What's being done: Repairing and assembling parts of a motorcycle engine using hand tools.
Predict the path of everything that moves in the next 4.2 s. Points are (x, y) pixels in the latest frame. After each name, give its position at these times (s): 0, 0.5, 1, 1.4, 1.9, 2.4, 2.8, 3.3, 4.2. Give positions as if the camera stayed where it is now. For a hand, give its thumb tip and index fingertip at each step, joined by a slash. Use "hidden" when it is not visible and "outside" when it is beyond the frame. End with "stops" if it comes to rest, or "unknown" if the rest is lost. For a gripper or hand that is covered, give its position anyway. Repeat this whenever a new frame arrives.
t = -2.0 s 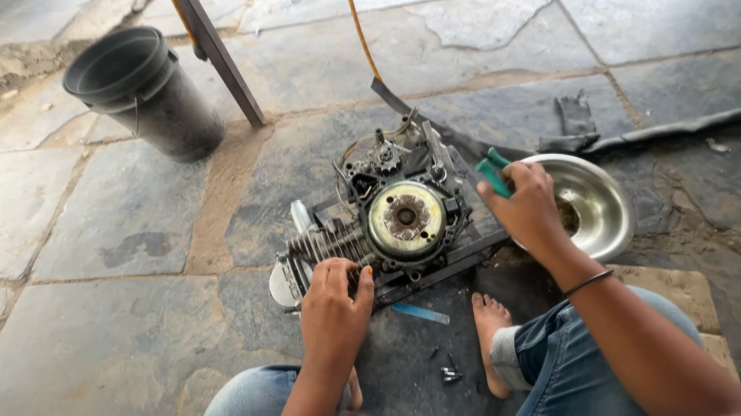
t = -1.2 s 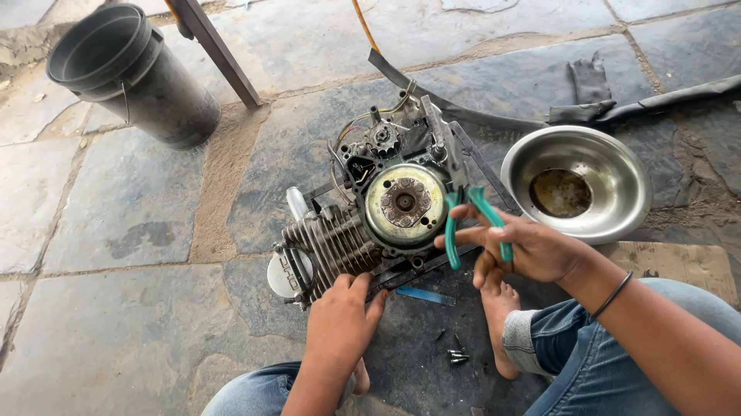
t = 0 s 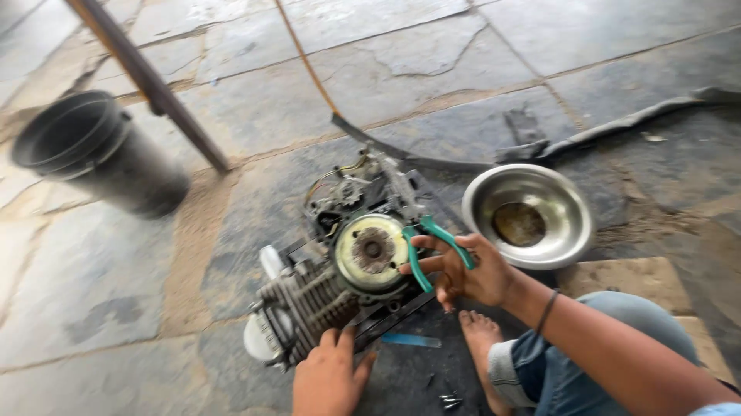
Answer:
green-handled long-nose pliers: (416, 225) (412, 239) (413, 230) (420, 224) (423, 222) (425, 224) (424, 231) (435, 217) (442, 212)
left hand: (373, 358)/(352, 322) (368, 360)/(345, 323) (367, 349)/(342, 318) (377, 337)/(353, 306) (381, 331)/(359, 305) (386, 329)/(362, 312) (387, 328)/(362, 304) (383, 329)/(364, 311) (388, 328)/(370, 309)
right hand: (459, 233)/(415, 245) (453, 254)/(408, 250) (456, 241)/(409, 238) (462, 230)/(418, 234) (460, 230)/(453, 229) (444, 234)/(446, 224) (423, 279)/(447, 224) (447, 246)/(447, 199) (451, 228)/(450, 197)

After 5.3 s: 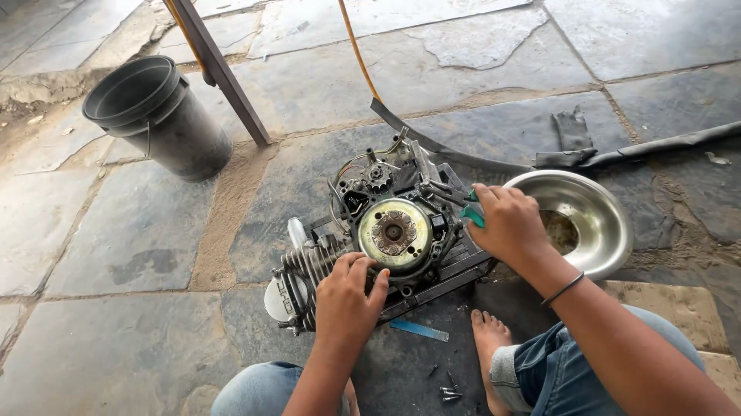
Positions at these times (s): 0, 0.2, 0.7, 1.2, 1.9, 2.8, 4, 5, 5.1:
green-handled long-nose pliers: (467, 203) (470, 199) (466, 171) (465, 170) (549, 188) (446, 378) (331, 345) (339, 353) (344, 361)
left hand: (385, 273)/(370, 262) (383, 277)/(368, 263) (380, 278)/(366, 266) (374, 283)/(360, 270) (364, 297)/(347, 282) (284, 271)/(283, 273) (219, 284)/(226, 283) (267, 285)/(261, 283) (272, 286)/(264, 285)
right hand: (469, 222)/(474, 184) (476, 213)/(475, 176) (477, 176)/(464, 154) (482, 174)/(464, 154) (522, 188)/(521, 188) (438, 388)/(439, 379) (336, 357)/(320, 357) (348, 356)/(339, 353) (347, 371)/(349, 365)

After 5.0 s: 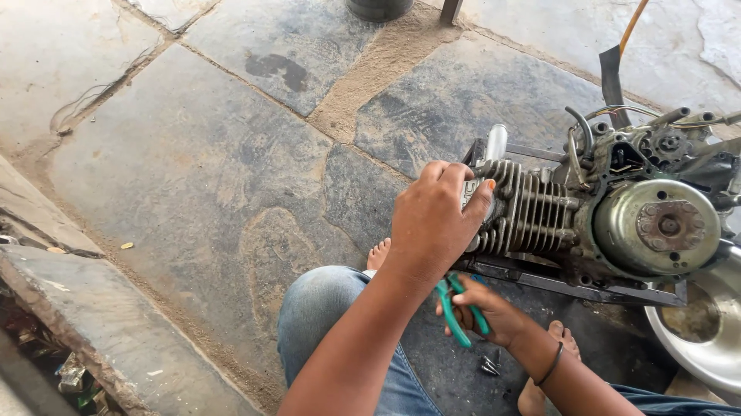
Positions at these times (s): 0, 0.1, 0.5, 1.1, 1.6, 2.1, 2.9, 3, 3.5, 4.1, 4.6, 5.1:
green-handled long-nose pliers: (448, 284) (442, 292) (452, 281) (462, 269) (466, 261) (463, 252) (451, 251) (454, 244) (454, 239) (441, 241) (440, 237) (438, 234)
left hand: (490, 185)/(466, 176) (490, 189)/(465, 180) (490, 183)/(468, 174) (494, 199)/(466, 184) (475, 222)/(445, 213) (464, 271)/(436, 261) (442, 270)/(423, 268) (446, 264)/(419, 258) (466, 248)/(437, 219) (473, 268)/(413, 214) (471, 258)/(418, 203) (474, 253)/(417, 216)
right hand: (463, 295)/(443, 282) (446, 304)/(440, 297) (454, 299)/(449, 293) (461, 279)/(454, 279) (472, 257)/(454, 261) (480, 255)/(461, 262) (466, 251)/(434, 251) (461, 253)/(439, 253) (455, 265)/(423, 268) (453, 262)/(420, 266) (452, 252)/(417, 252) (448, 244)/(414, 256)

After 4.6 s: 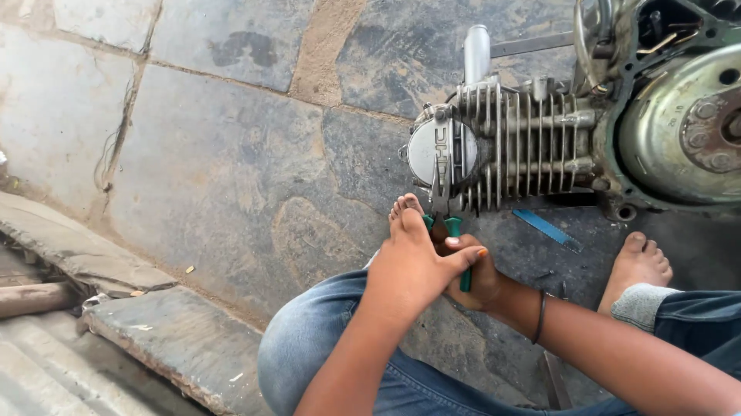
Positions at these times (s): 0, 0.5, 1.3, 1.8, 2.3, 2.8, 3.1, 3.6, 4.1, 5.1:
green-handled long-nose pliers: (440, 222) (437, 216) (415, 219) (421, 223) (420, 233) (418, 235) (422, 235) (428, 228) (430, 244) (426, 244)
left hand: (483, 246)/(397, 190) (487, 237)/(404, 204) (411, 216)/(392, 225) (415, 209)/(394, 221) (410, 215)/(398, 231) (408, 219)/(399, 231) (410, 216)/(404, 228) (414, 216)/(413, 211) (415, 219)/(412, 225) (417, 218)/(407, 241)
right hand: (463, 233)/(420, 244) (455, 222)/(420, 246) (421, 235)/(401, 242) (422, 239)/(398, 256) (415, 250)/(394, 261) (418, 250)/(404, 266) (418, 249)/(406, 257) (425, 245)/(399, 246) (424, 260)/(393, 257) (419, 264)/(386, 258)

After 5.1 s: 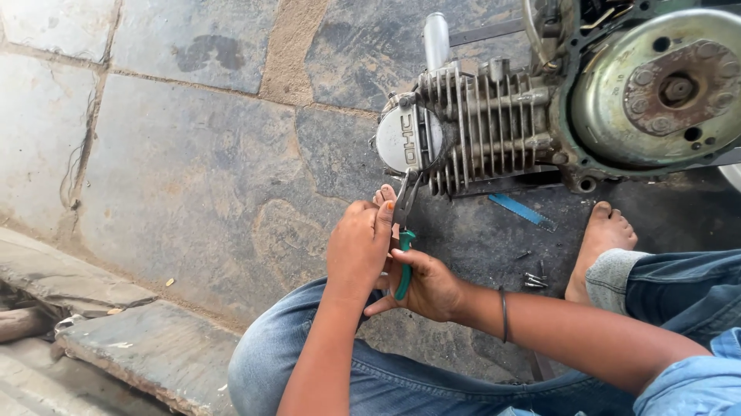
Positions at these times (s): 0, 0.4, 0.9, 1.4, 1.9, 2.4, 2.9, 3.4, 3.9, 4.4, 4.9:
green-handled long-nose pliers: (399, 229) (397, 230) (394, 229) (381, 234) (367, 250) (372, 245) (379, 241) (378, 235) stops
left hand: (388, 203)/(382, 228) (388, 204)/(384, 227) (384, 204)/(383, 217) (358, 194)/(358, 193) (354, 185)/(349, 187) (335, 184)/(330, 184) (347, 183)/(342, 183) (356, 185)/(349, 185) (365, 190)/(359, 188) (369, 192)/(362, 190) (369, 197)/(361, 192)
right hand: (393, 248)/(362, 245) (390, 249)/(359, 249) (387, 256)/(363, 253) (369, 240)/(352, 235) (358, 277)/(344, 249) (364, 282)/(346, 230) (366, 269)/(348, 223) (367, 259)/(343, 235) (367, 256)/(342, 237) (370, 246)/(346, 234) (368, 242)/(343, 232)

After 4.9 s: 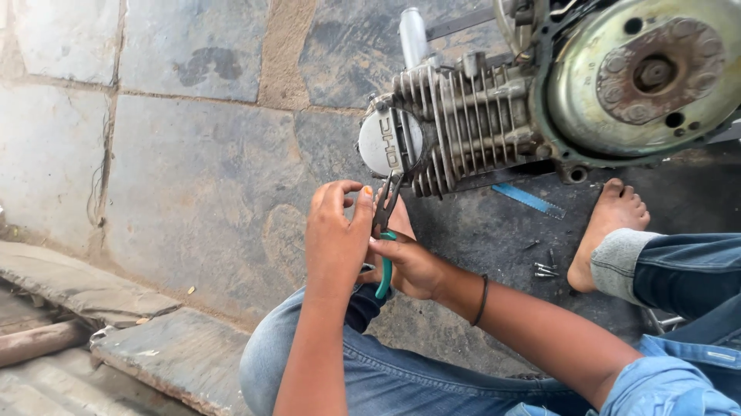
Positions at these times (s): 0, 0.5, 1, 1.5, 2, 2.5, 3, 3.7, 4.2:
green-handled long-nose pliers: (380, 228) (384, 231) hidden hidden hidden (390, 240) (410, 233) (382, 231) (388, 236)
left hand: (366, 193)/(358, 189) (367, 193)/(354, 190) (393, 178)/(369, 170) (386, 179)/(373, 180) (391, 174)/(377, 181) (384, 183)/(367, 196) (348, 173)/(343, 166) (368, 194)/(353, 189) (378, 191)/(364, 184)
right hand: (369, 238)/(345, 229) (409, 216)/(405, 186) (609, 165)/(613, 163) (607, 177)/(614, 177) (560, 194)/(562, 185) (385, 221)/(369, 247) (401, 225)/(402, 259) (376, 227)/(347, 234) (380, 221)/(360, 234)

